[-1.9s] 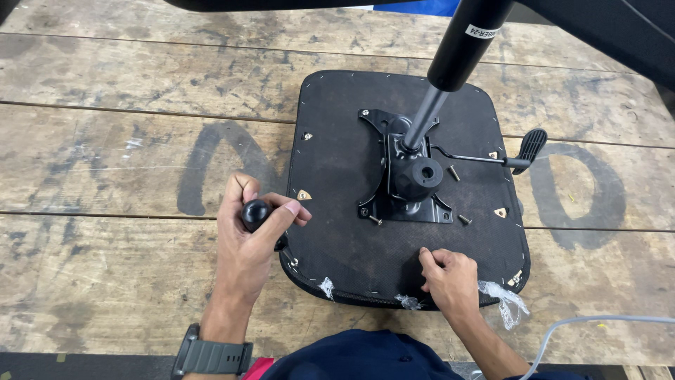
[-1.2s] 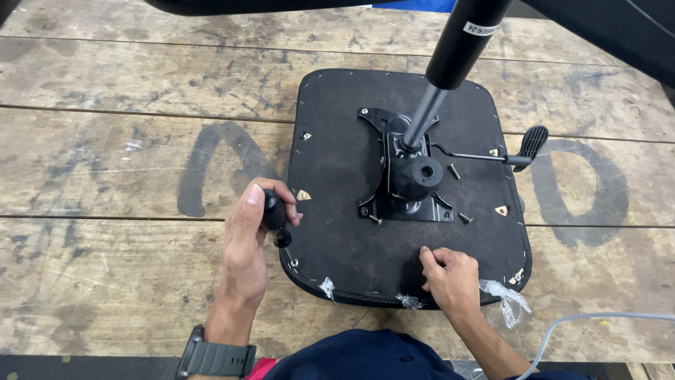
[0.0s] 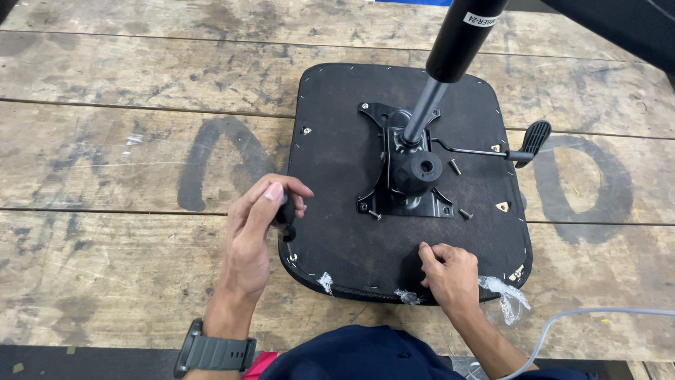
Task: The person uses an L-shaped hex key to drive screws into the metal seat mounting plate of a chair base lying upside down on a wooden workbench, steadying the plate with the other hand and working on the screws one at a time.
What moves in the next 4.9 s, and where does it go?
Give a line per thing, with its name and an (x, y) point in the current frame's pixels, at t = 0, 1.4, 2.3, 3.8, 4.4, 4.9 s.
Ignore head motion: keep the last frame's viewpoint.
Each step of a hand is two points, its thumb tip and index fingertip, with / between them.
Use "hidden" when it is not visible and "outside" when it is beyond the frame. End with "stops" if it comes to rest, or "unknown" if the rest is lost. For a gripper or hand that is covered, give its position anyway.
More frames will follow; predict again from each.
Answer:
black-handled screwdriver: (284, 215) (270, 215) (276, 215) (270, 212) (261, 219) (258, 217)
left hand: (282, 188)/(307, 202) (297, 194)/(276, 199) (281, 191)/(297, 190) (260, 182)/(279, 175) (286, 191)/(282, 189) (281, 184)/(285, 190)

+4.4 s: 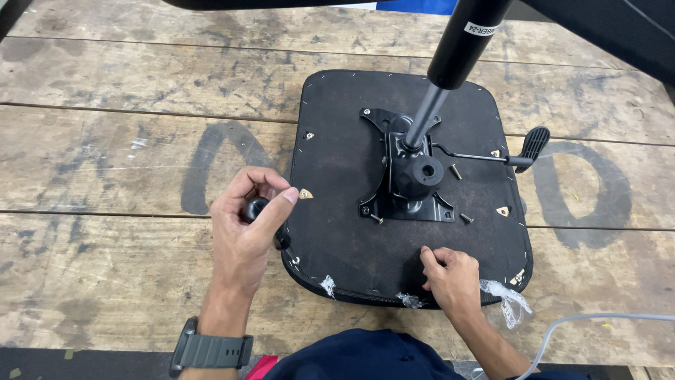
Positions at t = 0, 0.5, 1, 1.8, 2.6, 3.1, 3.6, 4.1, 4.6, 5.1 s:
left hand: (292, 192)/(288, 190) (287, 186)/(290, 192) (286, 184)/(290, 193) (271, 183)/(280, 215) (253, 182)/(279, 213) (249, 179)/(279, 207) (248, 176)/(277, 206) (251, 184)/(278, 188) (285, 201)/(262, 195) (281, 207)/(253, 210)

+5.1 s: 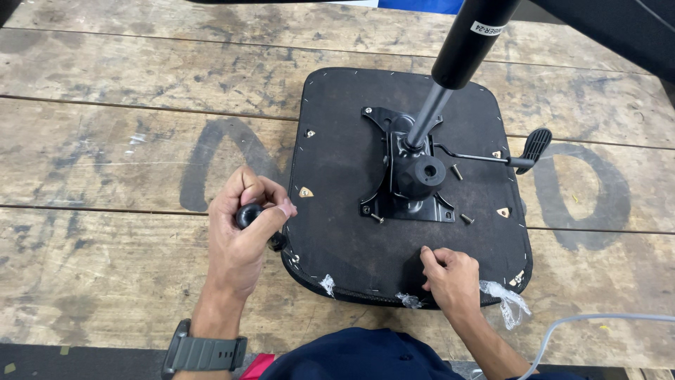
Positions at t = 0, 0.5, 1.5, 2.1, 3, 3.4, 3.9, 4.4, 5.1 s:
black-handled screwdriver: (260, 225) (260, 225) (260, 225) (260, 225) (273, 214) (274, 219) (267, 222) (276, 218) (267, 223)
left hand: (281, 207)/(253, 211) (285, 206)/(253, 212) (285, 207)/(250, 214) (283, 203)/(250, 211) (253, 180)/(283, 192) (290, 195)/(269, 199) (290, 190)/(283, 196) (265, 187)/(295, 200) (296, 195)/(282, 209)

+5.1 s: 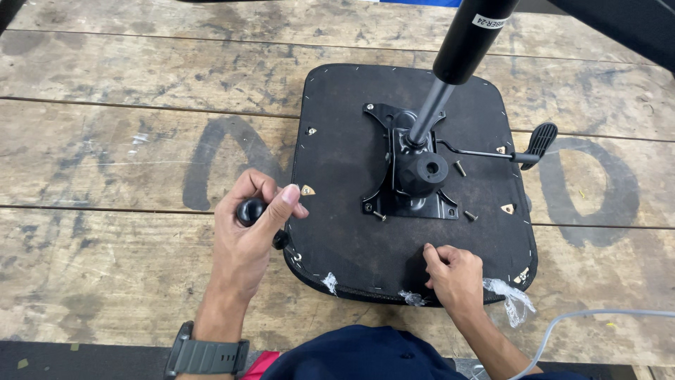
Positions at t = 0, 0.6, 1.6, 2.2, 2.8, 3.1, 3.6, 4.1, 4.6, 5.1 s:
black-handled screwdriver: (264, 223) (276, 216) (268, 219) (269, 217) (264, 222) (262, 218) (275, 213) (264, 224) (282, 229) (294, 237)
left hand: (292, 194)/(279, 208) (254, 189)/(293, 207) (294, 188)/(299, 195) (252, 182)/(286, 198) (282, 193)/(265, 195) (280, 182)/(271, 182) (268, 184)/(289, 190) (298, 194)/(290, 203) (268, 203)/(296, 203) (322, 216)/(294, 216)

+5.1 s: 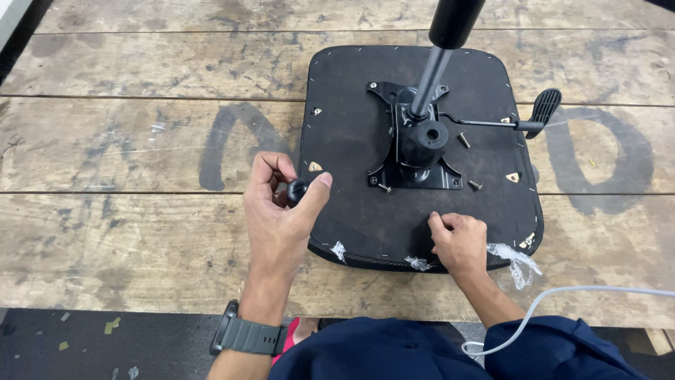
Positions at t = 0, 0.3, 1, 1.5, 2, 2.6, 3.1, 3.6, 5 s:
black-handled screwdriver: (298, 197) (285, 192) (298, 182) (290, 186) (292, 180) (290, 186) (278, 198) (291, 182) (291, 188)
left hand: (323, 177)/(297, 178) (314, 157)/(306, 165) (310, 163)/(319, 167) (316, 152)/(298, 165) (278, 145)/(288, 147) (279, 149)/(287, 155) (291, 158)/(262, 169) (270, 162)/(285, 153) (303, 157)/(297, 154)

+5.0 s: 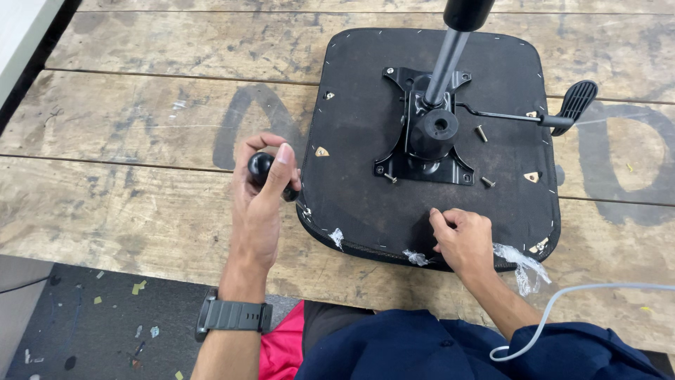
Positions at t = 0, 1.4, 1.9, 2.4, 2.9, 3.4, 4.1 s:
black-handled screwdriver: (274, 178) (294, 183) (276, 188) (295, 177) (289, 173) (282, 168) (289, 164)
left hand: (285, 148)/(285, 144) (304, 159)/(306, 164) (299, 150)/(279, 161) (304, 145)/(310, 153) (306, 131)/(303, 157) (283, 118)/(291, 158) (288, 129)/(288, 143)
right hand: (433, 210)/(433, 228) (432, 211)/(433, 227) (430, 212)/(431, 230) (428, 208)/(430, 226) (376, 233)/(377, 190) (381, 263)/(376, 199) (381, 266)/(376, 203)

